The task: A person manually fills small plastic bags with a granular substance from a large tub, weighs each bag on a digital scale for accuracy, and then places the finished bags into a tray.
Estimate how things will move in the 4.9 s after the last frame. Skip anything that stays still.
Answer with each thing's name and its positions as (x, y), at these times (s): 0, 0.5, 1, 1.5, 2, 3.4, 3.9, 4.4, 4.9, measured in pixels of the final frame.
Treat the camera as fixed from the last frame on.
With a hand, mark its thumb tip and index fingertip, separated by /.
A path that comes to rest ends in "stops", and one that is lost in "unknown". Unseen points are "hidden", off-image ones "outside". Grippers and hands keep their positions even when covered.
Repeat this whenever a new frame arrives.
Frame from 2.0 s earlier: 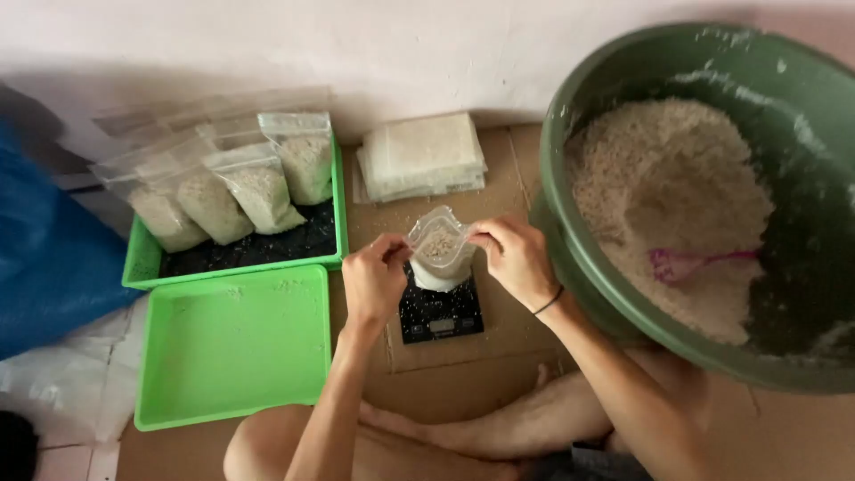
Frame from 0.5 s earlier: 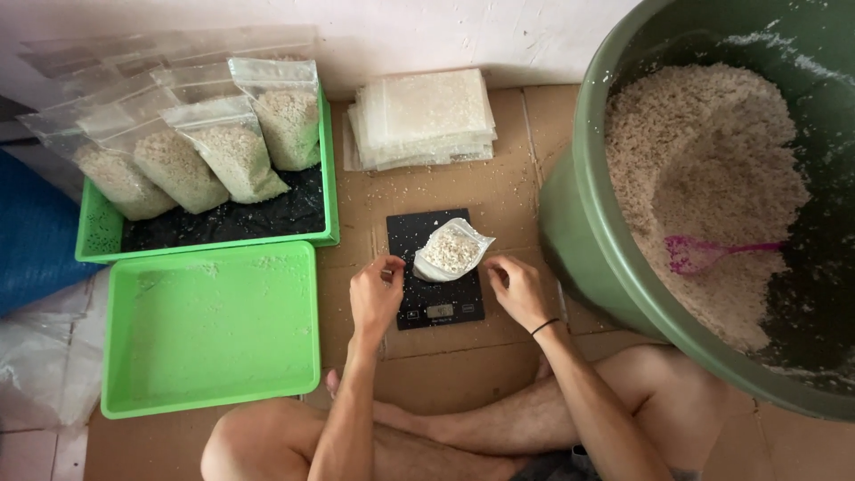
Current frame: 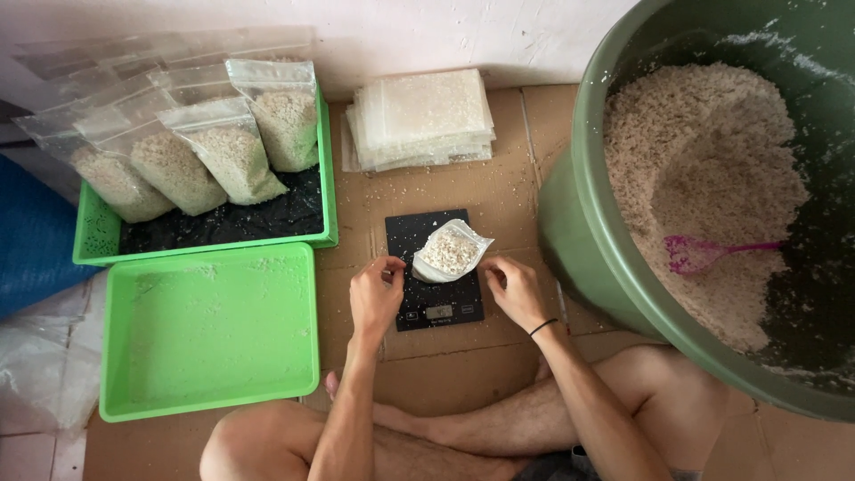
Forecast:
left hand: (398, 272)/(404, 268) (406, 288)/(396, 233) (454, 280)/(437, 226) (442, 258)/(436, 247) (418, 255)/(416, 248) (431, 250)/(428, 246) stops
right hand: (488, 272)/(481, 267) (478, 276)/(482, 249) (452, 278)/(453, 223) (453, 255)/(458, 241) (446, 251)/(454, 230) (436, 252)/(451, 226) (439, 260)/(454, 224) (437, 257)/(454, 225) (442, 259)/(467, 228)

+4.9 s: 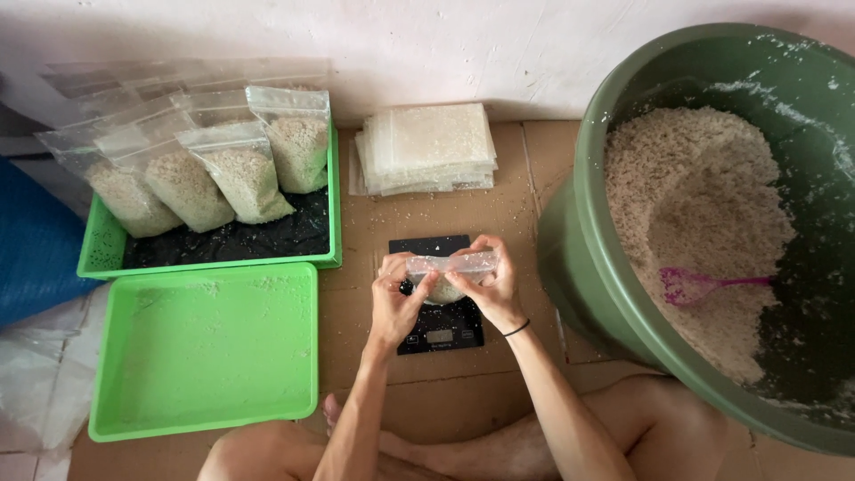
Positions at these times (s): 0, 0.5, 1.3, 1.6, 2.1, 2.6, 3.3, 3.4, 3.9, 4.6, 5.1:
filled zip bag of grains: (445, 278) (446, 278) (447, 278) (447, 276) (446, 275) (447, 278) (440, 284) (438, 287) (431, 315) (281, 166) (295, 166)
left hand: (435, 274)/(433, 272) (434, 273)/(431, 271) (433, 273)/(430, 270) (433, 273)/(430, 271) (431, 273)/(428, 272) (417, 273)/(410, 273) (448, 301)/(410, 253) (459, 322)/(401, 256) (468, 321)/(396, 291) (325, 195)/(256, 172) (308, 209)/(277, 192)
right hand: (448, 281)/(472, 252) (455, 279)/(486, 250) (463, 275)/(491, 244) (473, 271)/(503, 250) (481, 265)/(512, 252) (486, 264)/(517, 249) (464, 268)/(466, 263) (462, 269)/(464, 270) (473, 309)/(488, 275) (478, 317)/(475, 311) (470, 320)/(465, 317)

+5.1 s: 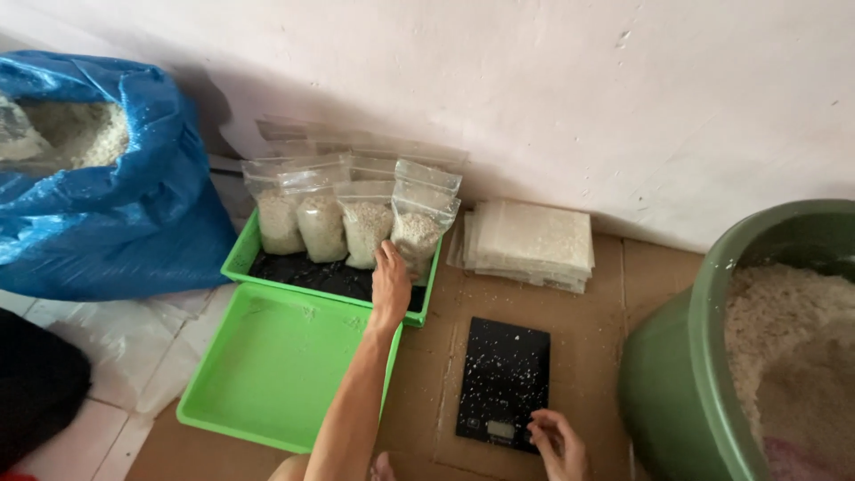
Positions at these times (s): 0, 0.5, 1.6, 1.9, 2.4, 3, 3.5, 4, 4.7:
left hand: (409, 268)/(391, 247) (401, 255)/(395, 250) (360, 262)/(330, 239) (426, 271)/(379, 232) (415, 281)/(381, 231) (416, 313)/(422, 301) (488, 401)/(493, 399) (500, 396)/(506, 395) (498, 390)/(507, 383)
right hand: (537, 423)/(531, 418) (536, 433)/(531, 421) (532, 433)/(525, 433) (531, 436)/(525, 432) (532, 432)/(525, 431) (526, 430)/(518, 426) (528, 433)/(523, 428) (557, 270)/(541, 238) (556, 248)/(548, 243)

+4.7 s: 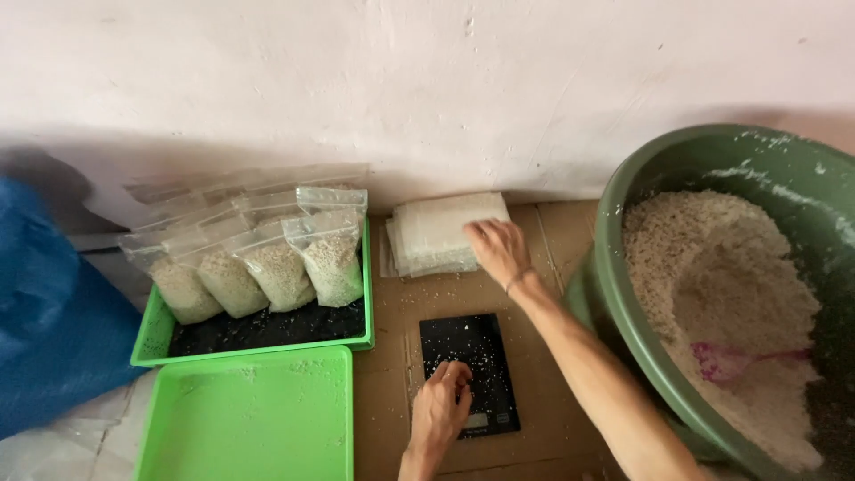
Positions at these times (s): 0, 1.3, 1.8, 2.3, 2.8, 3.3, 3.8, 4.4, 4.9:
empty clear zip bag: hidden (482, 361) (474, 398) (480, 396) (467, 392) (473, 394) (479, 394) (481, 403) (485, 402)
left hand: (462, 387)/(468, 377) (500, 412)/(481, 357) (506, 455)/(442, 351) (499, 437)/(455, 354) (508, 433)/(459, 362) (492, 413)/(472, 374) (438, 375)/(439, 357) (427, 367)/(434, 376) (425, 363)/(438, 369)
right hand: (478, 233)/(468, 230) (488, 363)/(477, 343) (485, 392)/(464, 378) (486, 406)/(475, 382) (493, 397)/(485, 385) (510, 396)/(495, 379) (528, 411)/(512, 391) (535, 420)/(520, 400) (543, 419)/(527, 398)

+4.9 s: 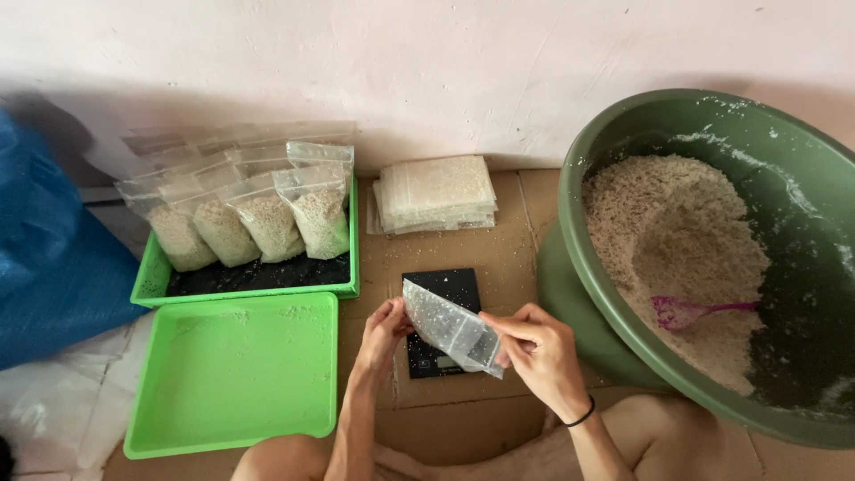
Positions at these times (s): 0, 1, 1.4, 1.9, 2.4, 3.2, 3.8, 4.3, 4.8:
empty clear zip bag: (452, 330) (447, 328) (445, 324) (464, 337) (439, 337) (452, 334) (767, 226) (689, 242) (689, 227)
pink plastic scoop: (691, 311) (691, 311) (691, 311) (691, 311) (691, 311) (691, 311) (691, 311) (668, 311) (682, 303)
left hand: (401, 302)/(414, 309) (399, 304)/(409, 304) (466, 354)/(439, 288) (459, 364)/(451, 339) (468, 352)/(453, 306) (479, 357)/(448, 303) (771, 286)/(776, 166) (730, 297)/(672, 198) (737, 288)/(676, 186)
right hand: (498, 337)/(484, 317) (488, 332)/(469, 314) (472, 325)/(456, 303) (467, 326)/(456, 335) (439, 334)/(425, 333) (486, 319)/(468, 313) (837, 209)/(805, 212) (718, 313)/(698, 301) (726, 302)/(720, 305)

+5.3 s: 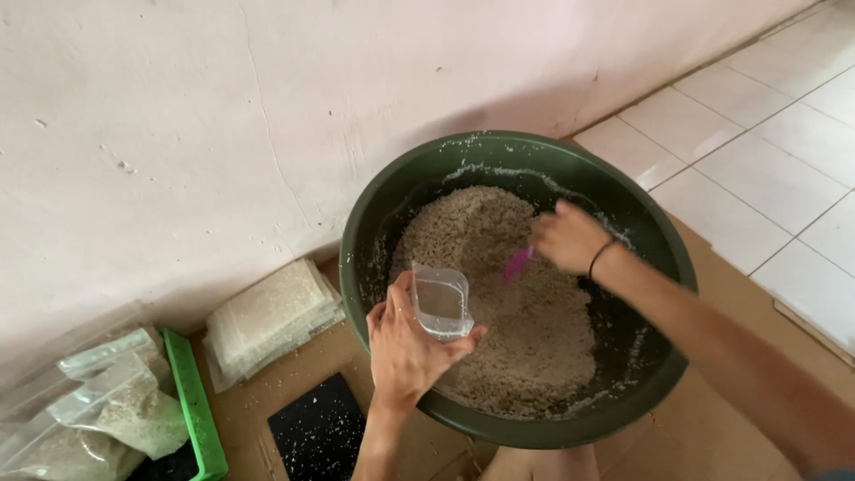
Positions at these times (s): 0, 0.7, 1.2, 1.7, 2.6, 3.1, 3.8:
pink plastic scoop: (520, 262) (458, 236) (455, 220) (514, 254) (496, 243) (486, 236) (565, 280)
right hand: (547, 245)/(538, 244) (475, 228)/(488, 236) (491, 217)/(468, 209) (531, 262)/(523, 254) (513, 256)/(514, 249) (517, 234)/(504, 226) (584, 259)/(594, 265)

